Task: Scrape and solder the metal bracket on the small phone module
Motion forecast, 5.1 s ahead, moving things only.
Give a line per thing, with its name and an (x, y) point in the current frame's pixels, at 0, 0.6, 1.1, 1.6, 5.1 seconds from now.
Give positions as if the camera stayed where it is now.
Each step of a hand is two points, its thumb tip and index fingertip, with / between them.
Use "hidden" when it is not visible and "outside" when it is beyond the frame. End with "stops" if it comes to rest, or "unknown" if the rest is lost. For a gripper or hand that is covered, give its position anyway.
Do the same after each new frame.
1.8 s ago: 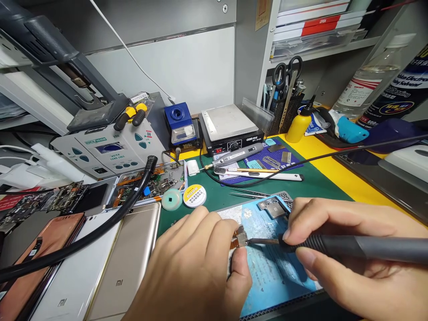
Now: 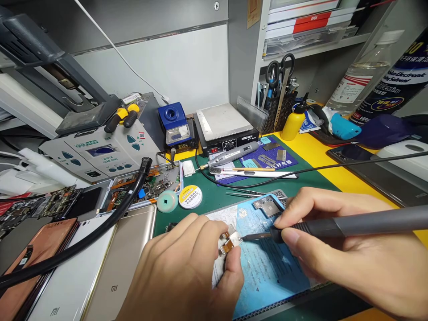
gray soldering iron: (348, 226) (349, 226) (348, 226) (347, 226) (337, 174)
right hand: (276, 231)/(285, 242) (276, 232)/(287, 245) (275, 235)/(289, 244) (278, 239)/(291, 247) (271, 198)/(295, 224)

